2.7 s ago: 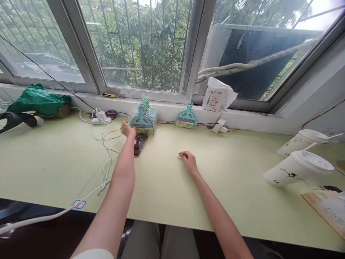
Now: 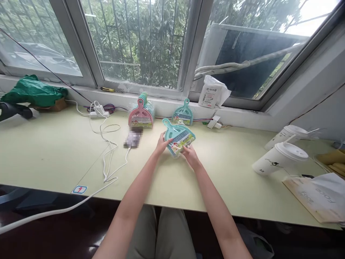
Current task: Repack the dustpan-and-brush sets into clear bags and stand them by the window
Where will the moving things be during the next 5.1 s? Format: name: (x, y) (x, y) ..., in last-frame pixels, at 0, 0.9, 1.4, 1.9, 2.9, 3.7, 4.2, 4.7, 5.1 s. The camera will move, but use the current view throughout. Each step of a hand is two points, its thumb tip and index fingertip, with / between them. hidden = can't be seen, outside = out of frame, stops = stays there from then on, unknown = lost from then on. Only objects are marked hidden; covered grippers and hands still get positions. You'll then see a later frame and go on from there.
teal dustpan: (178, 137) (178, 139) (175, 144) (174, 149) (178, 141) (186, 146) (182, 145) (188, 141) (174, 136)
teal hand brush: (178, 136) (177, 138) (174, 144) (173, 148) (177, 142) (181, 148) (180, 147) (187, 144) (208, 153)
colorful paper label: (182, 145) (181, 148) (181, 150) (181, 153) (206, 142) (216, 150) stops
clear plastic bag: (179, 138) (179, 140) (174, 142) (168, 140) (135, 136) stops
left hand: (175, 138)/(169, 131) (167, 135)/(169, 136) (160, 134)/(162, 134) (169, 134)/(165, 132) (167, 135)/(169, 135) (177, 141)/(180, 137) (175, 138)/(175, 137) (179, 134)/(178, 133) (164, 131)/(163, 130)
right hand: (182, 145)/(184, 141) (184, 144)/(187, 143) (183, 144)/(185, 142) (183, 148)/(182, 144) (211, 142)/(202, 145) (184, 140)/(184, 140) (191, 139)/(186, 143) (198, 135)/(194, 139) (206, 140)/(207, 144)

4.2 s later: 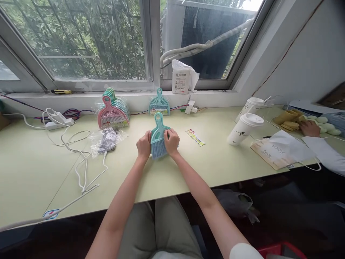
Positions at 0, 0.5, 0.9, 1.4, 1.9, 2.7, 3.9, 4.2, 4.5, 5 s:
teal dustpan: (161, 138) (165, 133) (151, 131) (152, 141) (173, 147) (169, 144) (165, 146) (165, 146) (166, 141) (154, 135)
teal hand brush: (158, 141) (164, 136) (187, 140) (184, 144) (172, 145) (168, 145) (165, 147) (165, 148) (165, 143) (154, 135)
clear plastic bag: (108, 140) (108, 140) (108, 140) (108, 140) (108, 140) (108, 140) (100, 128) (97, 133) (95, 140) (95, 140)
left hand: (151, 133)/(152, 132) (154, 128)/(153, 127) (138, 129)/(138, 127) (139, 138)/(139, 142) (156, 141)/(156, 144) (155, 145)/(158, 146) (99, 125)/(100, 125) (108, 130)/(105, 126) (138, 129)/(138, 126) (145, 133)/(147, 134)
right hand: (167, 130)/(164, 135) (171, 126)/(170, 130) (183, 128)/(184, 132) (180, 138)/(183, 137) (166, 139)/(165, 138) (161, 142)/(161, 141) (158, 144)/(158, 143) (159, 144)/(159, 144) (161, 136)/(162, 136) (186, 134)/(185, 131)

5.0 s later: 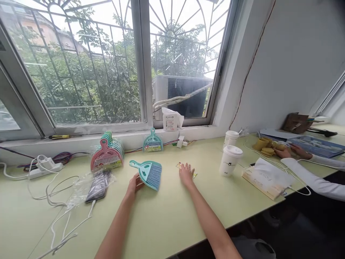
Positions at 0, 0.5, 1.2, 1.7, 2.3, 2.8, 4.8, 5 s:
teal dustpan: (149, 174) (140, 172) (144, 171) (145, 171) (148, 172) (142, 171) (152, 172) (152, 171)
teal hand brush: (150, 174) (141, 172) (144, 170) (144, 171) (148, 172) (143, 171) (151, 172) (151, 170)
colorful paper label: (187, 170) (173, 166) (152, 172) (152, 175) (153, 176) (166, 169) (155, 175) (155, 174)
clear plastic bag: (90, 187) (90, 187) (90, 187) (90, 187) (90, 187) (90, 187) (85, 192) (85, 193)
left hand: (141, 173)/(143, 174) (133, 173)/(134, 171) (144, 177)/(141, 171) (146, 178)/(141, 172) (149, 182)/(146, 171) (142, 176)/(138, 172) (115, 172)/(109, 171) (109, 173)/(107, 176)
right hand: (181, 169)/(180, 165) (170, 172)/(168, 170) (143, 184)/(140, 180) (155, 174)/(162, 165) (155, 175)/(157, 172) (165, 170)/(165, 170) (156, 176)/(158, 172) (156, 175)/(158, 172)

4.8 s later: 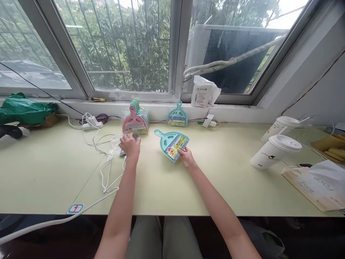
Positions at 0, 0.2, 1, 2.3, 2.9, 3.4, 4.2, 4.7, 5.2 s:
teal dustpan: (174, 144) (175, 143) (178, 147) (177, 144) (177, 143) (185, 137) (189, 137) (175, 139) (177, 142)
teal hand brush: (173, 143) (173, 142) (175, 147) (174, 144) (175, 143) (182, 138) (186, 138) (172, 140) (173, 142)
colorful paper label: (177, 147) (178, 146) (181, 149) (177, 149) (179, 148) (185, 144) (188, 145) (173, 147) (174, 149)
clear plastic bag: (118, 147) (118, 148) (146, 143) (159, 133) (164, 135) (181, 132) (189, 136) (176, 143) (178, 145)
left hand: (141, 137)/(136, 134) (136, 136)/(134, 138) (149, 143)/(150, 141) (167, 142)/(171, 138) (166, 139)/(158, 131) (178, 143)/(177, 139) (182, 145)/(182, 144) (166, 142)/(165, 140) (167, 145)/(168, 144)
right hand: (177, 148)/(179, 145) (177, 148)/(180, 145) (180, 150)/(182, 146) (177, 149)/(178, 146) (177, 148)/(180, 146) (184, 145)/(187, 143) (187, 144)/(191, 141) (188, 147)/(187, 142) (187, 144)/(184, 144)

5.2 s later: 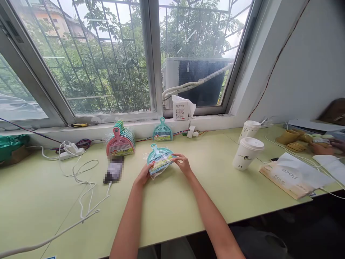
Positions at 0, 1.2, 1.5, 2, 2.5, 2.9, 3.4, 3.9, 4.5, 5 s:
teal dustpan: (160, 160) (161, 132) stops
teal hand brush: (160, 159) (162, 133) stops
colorful paper label: (162, 166) (162, 140) stops
clear plastic bag: (160, 163) (161, 134) (162, 131) (160, 132) (162, 135) stops
pink dustpan: (119, 145) (119, 145) (119, 145) (119, 145) (119, 145) (121, 145) (123, 143) (156, 139) (159, 155) (161, 157)
pink hand brush: (119, 145) (119, 145) (119, 145) (119, 145) (119, 145) (121, 146) (123, 145) (156, 141) (158, 155) (160, 157)
colorful paper label: (121, 153) (121, 153) (121, 153) (121, 153) (121, 153) (123, 154) (125, 151) (160, 149) (165, 162) (166, 162)
clear plastic bag: (119, 147) (119, 147) (119, 147) (119, 147) (119, 147) (122, 148) (124, 145) (157, 142) (159, 156) (160, 157)
left hand: (155, 163)/(155, 162) (156, 141)/(155, 138) (155, 137)/(152, 132) (155, 140)/(152, 133) (135, 150)/(129, 145) (118, 152)/(105, 149) (116, 148)/(112, 148) (148, 150)/(146, 148) (157, 163)/(151, 155) (149, 158)/(149, 156)
right hand: (173, 159)/(171, 160) (171, 138)/(173, 137) (170, 135)/(172, 130) (167, 136)/(175, 130) (164, 161)/(166, 153) (164, 169)/(165, 161) (164, 169)/(165, 159) (167, 163)/(164, 157) (166, 161)/(167, 160) (168, 162)/(171, 157)

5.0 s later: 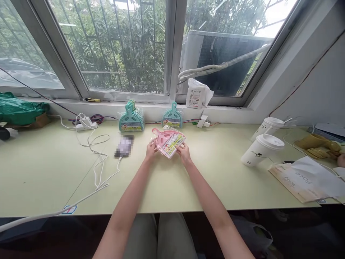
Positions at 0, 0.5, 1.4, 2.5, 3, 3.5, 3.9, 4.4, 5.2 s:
pink dustpan: (169, 141) (176, 138) (163, 143) (181, 147) (179, 139) (160, 144) (158, 151) (165, 153) (181, 156)
pink hand brush: (168, 141) (175, 138) (163, 145) (176, 150) (177, 146) (196, 153) (194, 158) (187, 155) (181, 156)
colorful paper label: (174, 146) (180, 143) (203, 145) (211, 145) stops
clear plastic bag: (167, 141) (122, 137) (119, 145) stops
left hand: (157, 140)/(157, 138) (117, 141)/(99, 141) (154, 139)/(157, 138) (172, 143)/(173, 138) (173, 145)/(176, 134) (150, 141)/(150, 138) (144, 143)/(142, 141) (158, 150)/(155, 153) (165, 154)/(171, 153)
right hand: (175, 146)/(178, 142) (182, 143)/(184, 139) (193, 140)/(189, 143) (178, 141)/(181, 141) (181, 138)/(181, 139) (195, 145)/(197, 145) (192, 149)/(196, 147) (185, 149)/(188, 147) (175, 152)/(175, 153)

